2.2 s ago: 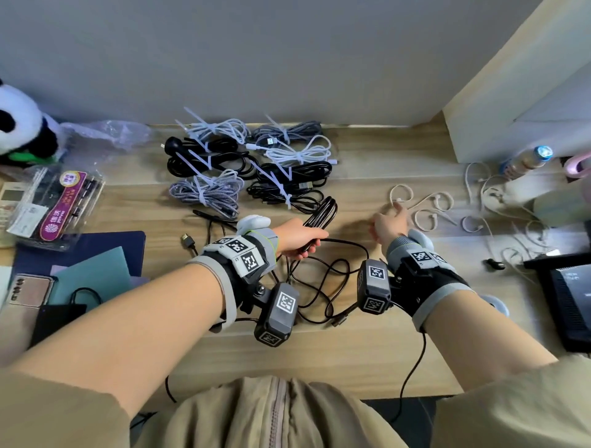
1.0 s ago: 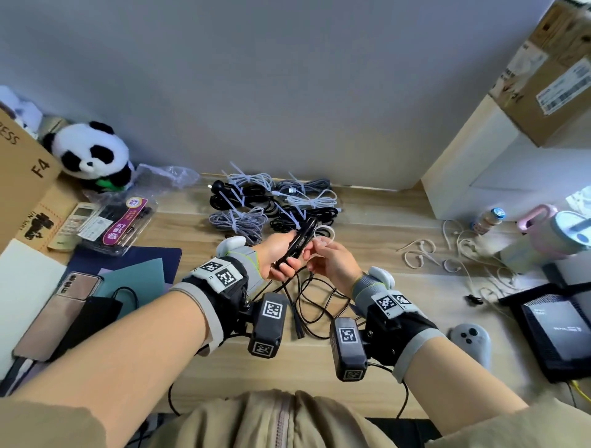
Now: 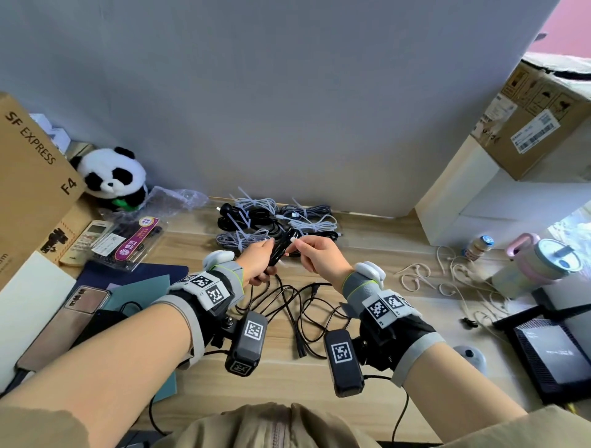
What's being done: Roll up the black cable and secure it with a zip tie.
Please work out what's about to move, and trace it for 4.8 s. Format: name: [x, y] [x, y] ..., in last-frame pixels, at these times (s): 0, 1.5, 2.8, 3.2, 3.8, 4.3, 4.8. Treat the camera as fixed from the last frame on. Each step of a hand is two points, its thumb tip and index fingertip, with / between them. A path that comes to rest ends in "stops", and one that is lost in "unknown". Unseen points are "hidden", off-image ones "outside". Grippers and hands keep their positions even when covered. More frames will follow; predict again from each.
black cable: [280, 246] [289, 261] [297, 274] [300, 277] [295, 281] [294, 286] [293, 278]
white zip tie: [294, 239] [290, 238] [292, 253] [303, 270] [296, 276] [291, 267] [295, 255]
left hand: [272, 240]/[281, 252] [282, 247]/[293, 245] [286, 259]/[291, 269] [304, 260]/[297, 272] [291, 260]/[296, 271] [294, 271]/[298, 279] [294, 265]/[296, 271]
right hand: [296, 237]/[288, 253] [298, 237]/[290, 246] [289, 252]/[294, 250] [295, 248]/[298, 247] [289, 256]/[294, 257] [289, 242]/[294, 248] [285, 250]/[294, 254]

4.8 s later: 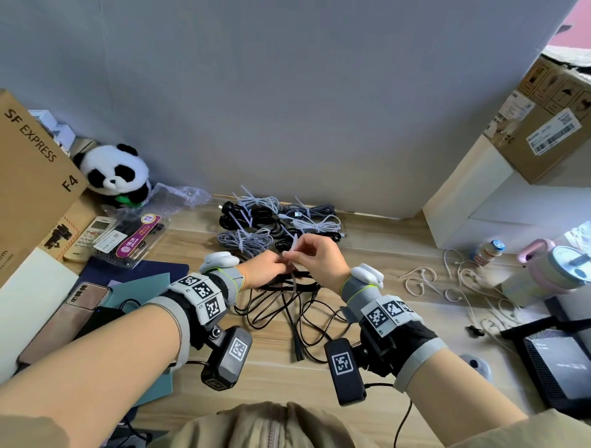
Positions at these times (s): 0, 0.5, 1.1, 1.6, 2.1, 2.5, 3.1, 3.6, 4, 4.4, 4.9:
black cable: [291, 281] [273, 279] [286, 266] [280, 275] [286, 239] [284, 242] [285, 256] [274, 263] [275, 268] [275, 280] [288, 292]
white zip tie: [293, 259] [282, 251] [296, 233] [293, 234] [284, 229] [290, 245] [288, 255] [286, 255] [278, 261] [284, 274] [292, 290]
left hand: [292, 268]/[294, 274] [281, 270]/[277, 276] [292, 246]/[283, 247] [295, 268]/[289, 273] [293, 249]/[292, 251] [289, 256]/[291, 246] [297, 262]/[292, 261] [285, 264]/[282, 265] [279, 272]/[281, 269] [279, 293]/[285, 291] [281, 292]/[286, 296]
right hand: [283, 253]/[291, 257] [273, 259]/[286, 264] [297, 225]/[307, 234] [292, 239]/[298, 249] [292, 233]/[298, 243] [295, 238]/[302, 245] [296, 249]/[300, 253] [296, 250]/[299, 257] [282, 255]/[289, 261] [284, 284]/[284, 282] [304, 264]/[305, 265]

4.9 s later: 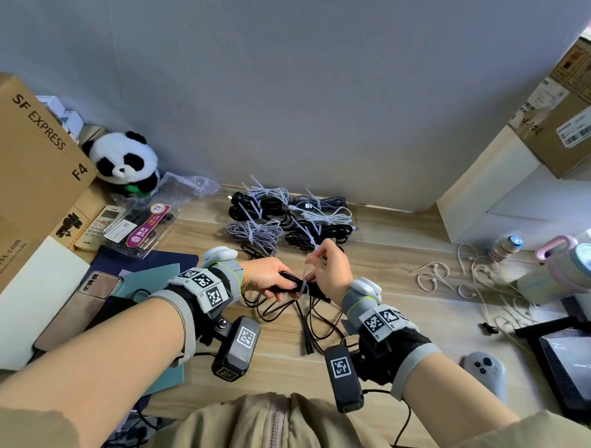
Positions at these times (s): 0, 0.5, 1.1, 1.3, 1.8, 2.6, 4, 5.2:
black cable: [300, 285] [303, 269] [310, 257] [306, 259] [310, 252] stops
white zip tie: [304, 284] [299, 268] [307, 249] [298, 251] [302, 247] stops
black cable with plug: [319, 321] [319, 321] [319, 321] [319, 321] [319, 321] [328, 303] [410, 171] [338, 280]
thin black cable: [272, 307] [272, 307] [272, 307] [272, 307] [272, 307] [269, 270] [265, 272] [284, 259]
left hand: [293, 285]/[298, 289] [289, 270]/[300, 265] [295, 255]/[296, 249] [294, 256]/[283, 247] [293, 260]/[286, 252] [286, 290]/[286, 295] [237, 258]/[246, 256] [288, 205]/[289, 211]
right hand: [316, 257]/[317, 259] [318, 255]/[318, 266] [326, 260]/[331, 263] [330, 262]/[332, 266] [333, 263]/[333, 263] [340, 267]/[335, 277] [463, 111]/[434, 120] [339, 262]/[343, 285]

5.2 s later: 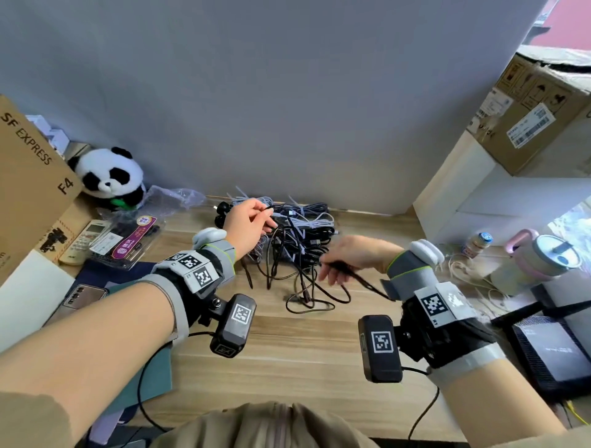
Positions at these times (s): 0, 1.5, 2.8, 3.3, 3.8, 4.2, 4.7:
black cable with plug: [319, 277] [308, 297] [321, 295] [305, 296] [308, 287] [301, 292] [299, 268]
thin black cable: [266, 259] [252, 290] [252, 290] [252, 290] [252, 290] hidden hidden
left hand: [269, 209]/[270, 214] [286, 208]/[285, 230] [289, 285]/[274, 288] [283, 236]/[291, 233] [283, 246]/[283, 247] [294, 240]/[291, 245] [274, 221]/[289, 238]
right hand: [318, 259]/[323, 280] [321, 197]/[307, 205] [339, 200]/[328, 210] [286, 257]/[286, 266] [306, 240]/[304, 254] [277, 262]/[273, 259] [290, 227]/[287, 238]

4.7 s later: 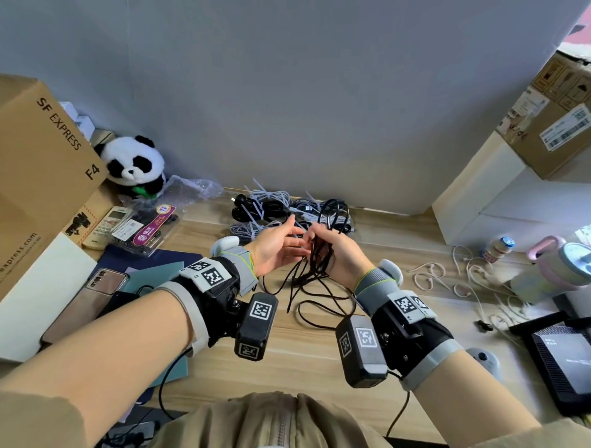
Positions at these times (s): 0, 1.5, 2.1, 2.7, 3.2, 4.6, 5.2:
black cable with plug: [319, 263] [317, 259] [318, 270] [358, 231] [412, 217] [353, 235] [360, 250]
thin black cable: hidden hidden hidden [328, 294] [324, 284] [311, 283] [311, 283]
left hand: [296, 215]/[309, 232] [300, 227]/[303, 224] [299, 228]/[308, 217] [320, 233]/[331, 269] [306, 234]/[303, 239] [309, 259]/[306, 293] [311, 250]/[315, 246]
right hand: [312, 222]/[309, 232] [300, 255]/[308, 259] [308, 245]/[302, 256] [345, 203]/[363, 226] [390, 201]/[406, 220] [328, 211]/[349, 224] [332, 231]/[342, 234]

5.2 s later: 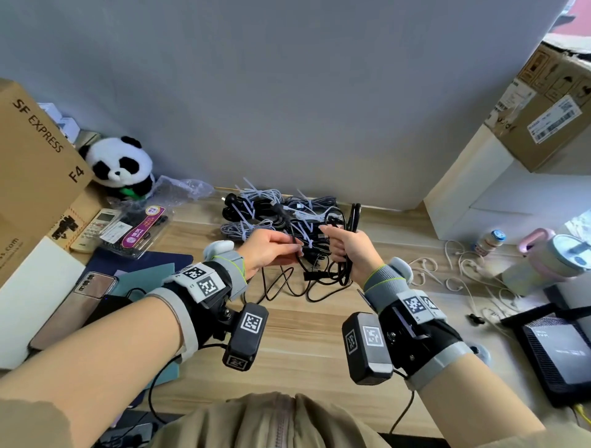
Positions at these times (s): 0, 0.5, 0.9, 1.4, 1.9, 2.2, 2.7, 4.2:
black cable with plug: [348, 248] [345, 256] [328, 260] [323, 262] [346, 266] [350, 257] [352, 256] [286, 230]
white zip tie: [415, 274] [415, 274] [415, 274] [415, 274] [415, 274] [415, 274] [399, 280] [290, 255]
left hand: [300, 249]/[304, 245] [304, 252]/[304, 249] [323, 253]/[318, 255] [328, 281]/[324, 273] [342, 279]/[344, 279] [351, 273]/[354, 271] [367, 245]/[355, 267] [279, 229]/[288, 253]
right hand: [320, 229]/[330, 232] [321, 224]/[326, 235] [315, 232]/[312, 241] [312, 241]/[314, 254] [339, 253]/[331, 260] [388, 252]/[376, 261] [383, 288]/[385, 290] [305, 264]/[303, 266]

